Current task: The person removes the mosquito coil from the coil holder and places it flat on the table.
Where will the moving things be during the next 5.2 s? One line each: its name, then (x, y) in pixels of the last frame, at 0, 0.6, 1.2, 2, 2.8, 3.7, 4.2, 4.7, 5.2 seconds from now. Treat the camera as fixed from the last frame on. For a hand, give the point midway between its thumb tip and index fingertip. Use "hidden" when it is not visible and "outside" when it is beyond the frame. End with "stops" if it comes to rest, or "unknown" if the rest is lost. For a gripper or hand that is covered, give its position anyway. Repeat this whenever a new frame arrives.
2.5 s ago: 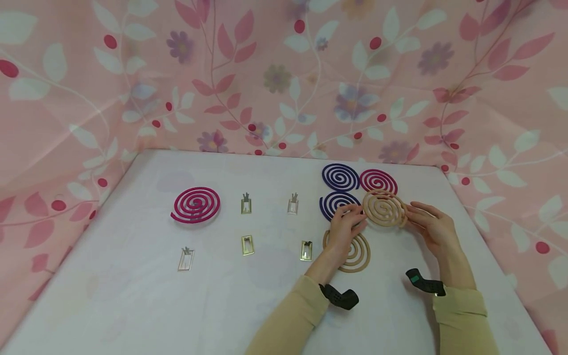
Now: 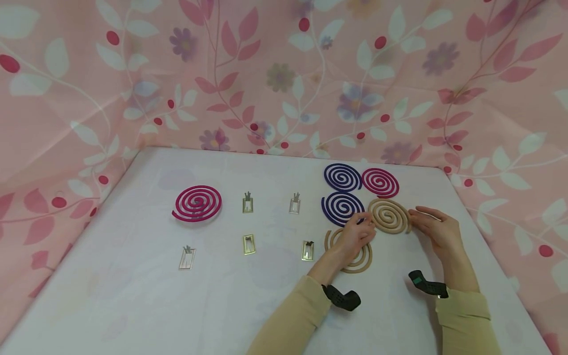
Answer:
right hand: (415, 211) (415, 209) (415, 210) (415, 192) (353, 195) (265, 187) (241, 182) (221, 193) (217, 197)

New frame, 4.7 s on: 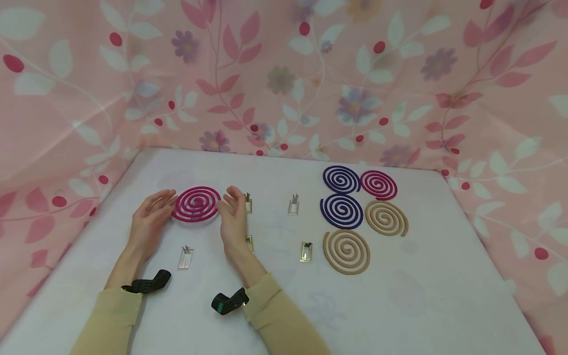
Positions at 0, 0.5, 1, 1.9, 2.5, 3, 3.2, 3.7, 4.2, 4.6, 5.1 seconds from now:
magenta mosquito coil: (197, 203) (197, 203) (197, 202) (197, 200) (195, 197) (204, 191) (217, 187) (243, 185) (270, 193) (297, 205) (325, 210)
left hand: (163, 197) (166, 199) (166, 198) (162, 196) (155, 195) (162, 190) (172, 186) (202, 176) (233, 181) (265, 191) (298, 197)
right hand: (221, 194) (217, 198) (213, 199) (213, 199) (212, 198) (224, 183) (238, 176) (268, 173) (294, 182) (322, 194) (349, 203)

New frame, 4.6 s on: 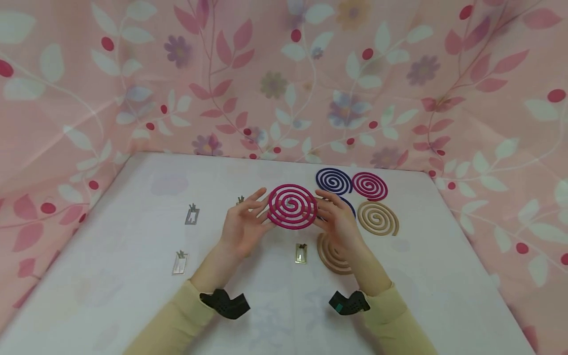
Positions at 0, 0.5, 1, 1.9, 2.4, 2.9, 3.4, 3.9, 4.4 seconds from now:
magenta mosquito coil: (292, 206) (319, 211) (342, 213) (354, 228) (369, 228) (380, 238) (391, 249) (393, 255) (392, 257)
left hand: (260, 193) (293, 198) (322, 207) (333, 227) (347, 226) (360, 238) (373, 252) (382, 262) (384, 265)
right hand: (316, 196) (342, 204) (363, 203) (372, 215) (388, 224) (397, 231) (405, 239) (408, 237) (408, 234)

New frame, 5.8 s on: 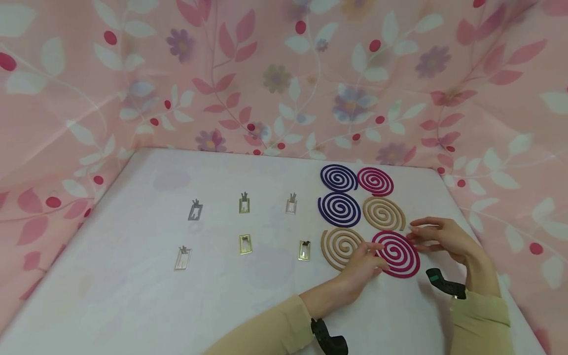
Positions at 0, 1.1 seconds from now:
left hand: (386, 257) (380, 241)

